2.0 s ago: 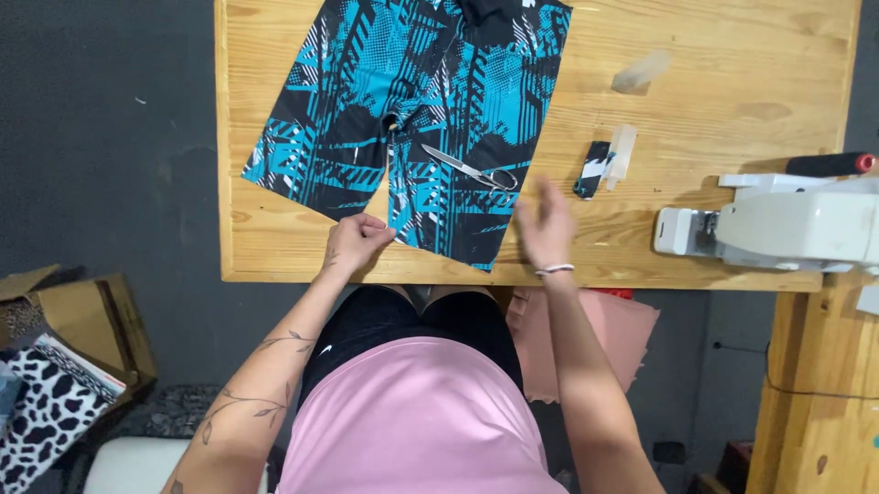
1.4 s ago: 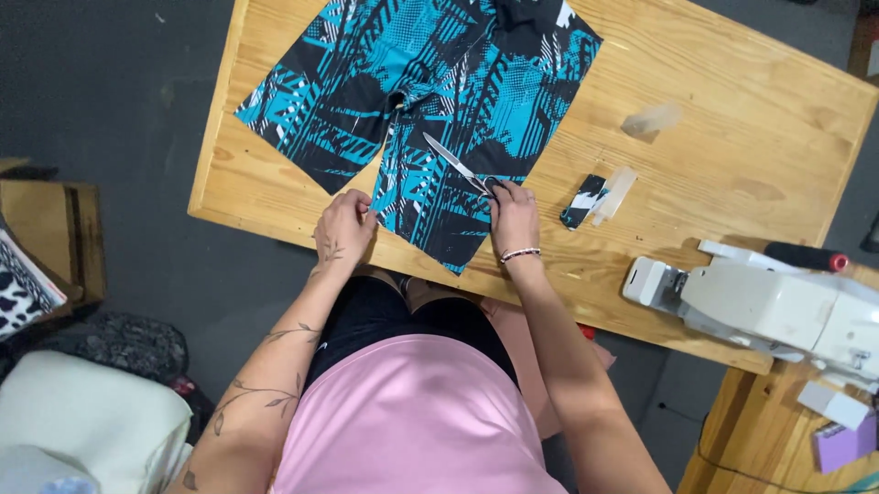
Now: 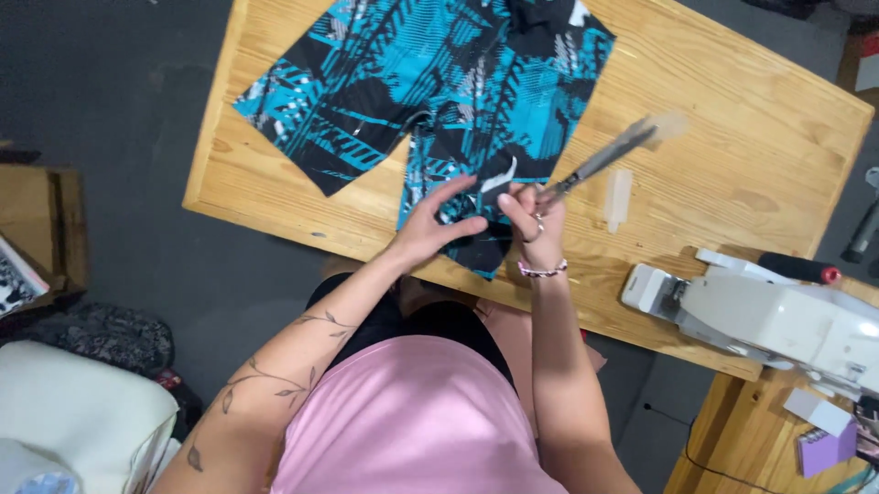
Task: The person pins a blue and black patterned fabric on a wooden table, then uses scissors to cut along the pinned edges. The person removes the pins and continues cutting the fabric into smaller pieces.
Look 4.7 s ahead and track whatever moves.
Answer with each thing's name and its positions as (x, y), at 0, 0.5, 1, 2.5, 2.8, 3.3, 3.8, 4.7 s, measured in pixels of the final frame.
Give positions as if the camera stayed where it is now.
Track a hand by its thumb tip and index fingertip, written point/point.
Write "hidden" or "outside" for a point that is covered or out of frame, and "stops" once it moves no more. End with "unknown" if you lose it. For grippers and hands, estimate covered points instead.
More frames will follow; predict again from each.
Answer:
metal scissors: (584, 170) (421, 92) (326, 154) (342, 103) (372, 144) (368, 161) (353, 152) (336, 151)
narrow patterned fabric strip: (494, 185) (357, 129) (292, 124) (272, 116) (279, 134) (284, 139) (278, 131) (278, 131)
left hand: (487, 230)/(476, 181) (318, 163)/(351, 149) (243, 91)/(272, 75) (270, 127)/(294, 124) (243, 107)/(247, 105) (233, 93)/(237, 84) (236, 85)/(234, 78) (241, 87)/(229, 72)
right hand: (500, 195)/(528, 216) (368, 137)/(391, 153) (334, 194)/(346, 188) (284, 136)/(316, 153) (327, 166)/(344, 182) (329, 183)/(342, 194) (324, 175)/(339, 189) (317, 178)/(330, 188)

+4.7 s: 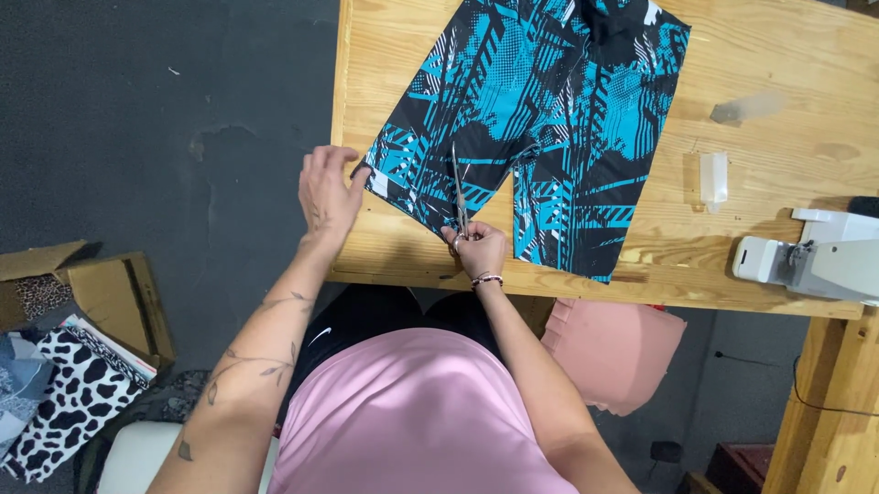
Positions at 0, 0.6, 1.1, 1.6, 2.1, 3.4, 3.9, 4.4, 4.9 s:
metal scissors: (460, 206) (471, 207) (502, 261) (504, 260) (504, 261) (500, 259) (497, 258) (489, 253) (489, 250)
left hand: (366, 171)/(355, 160) (434, 252)/(447, 230) (441, 261)/(456, 233) (442, 272)/(458, 236) (439, 272)/(458, 235) (438, 280)/(459, 236) (440, 281)/(459, 235) (445, 273)/(455, 229) (448, 263)/(449, 229)
right hand: (443, 233)/(457, 239) (455, 235)/(468, 239) (504, 290)/(528, 299) (507, 288)/(534, 292) (510, 290)/(535, 290) (501, 288)/(527, 286) (498, 285)/(526, 284) stops

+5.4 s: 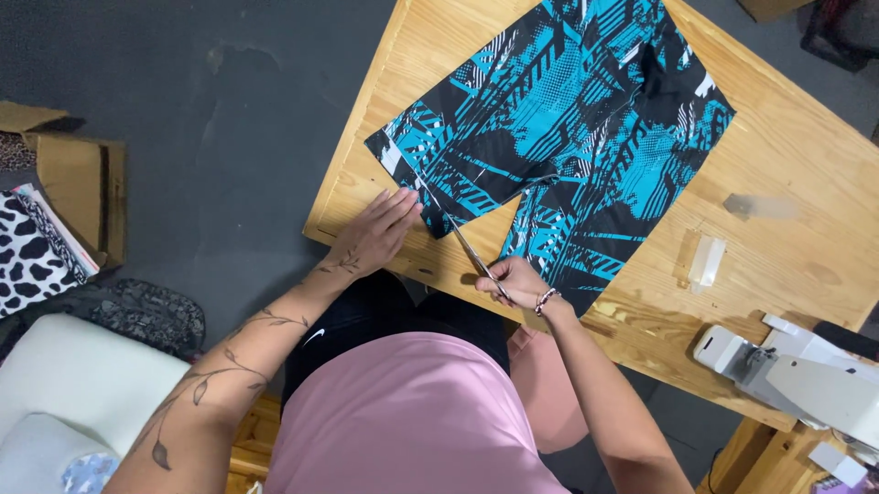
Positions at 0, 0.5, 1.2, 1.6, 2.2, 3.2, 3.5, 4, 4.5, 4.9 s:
metal scissors: (472, 255) (475, 257) (472, 250) (467, 250) (466, 246) (456, 232) (455, 234) (449, 227) stops
left hand: (409, 229)/(423, 206) (407, 232)/(432, 207) (408, 237)/(433, 207) (409, 239)/(432, 209) (411, 244)/(432, 208) (411, 250)/(430, 205) (413, 248)/(423, 200) (410, 238)/(419, 194) (409, 212)/(403, 162) (410, 211)/(401, 159)
right hand: (468, 285)/(493, 297) (470, 289)/(498, 299) (472, 288)/(496, 287) (460, 279)/(488, 284) (463, 279)/(491, 282) (451, 263)/(478, 268) (450, 265)/(478, 270) (447, 260)/(476, 264) stops

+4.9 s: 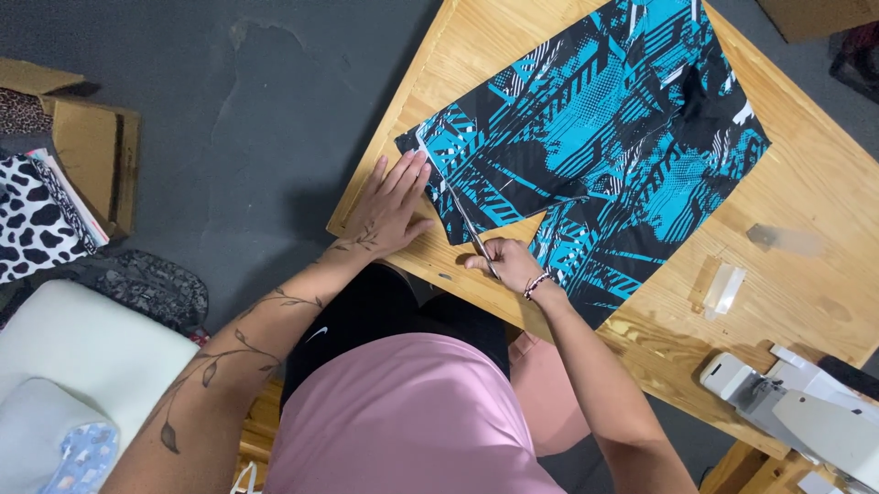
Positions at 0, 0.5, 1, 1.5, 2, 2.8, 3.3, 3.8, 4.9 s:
metal scissors: (470, 229) (469, 226) (470, 225) (470, 225) (471, 224) (465, 218) (461, 209) (456, 204) (442, 179)
left hand: (437, 218)/(434, 166) (422, 182)/(435, 158) (410, 137)/(409, 136) (407, 135)/(401, 134) (425, 182)/(413, 141) (428, 185)/(414, 140) stops
right hand: (462, 264)/(488, 270) (460, 256)/(487, 261) (461, 257)/(488, 262) (462, 256)/(489, 263) (460, 257)/(488, 263) (457, 250)/(485, 257) (452, 241)/(481, 248) (446, 233)/(474, 241) (431, 207)/(462, 216)

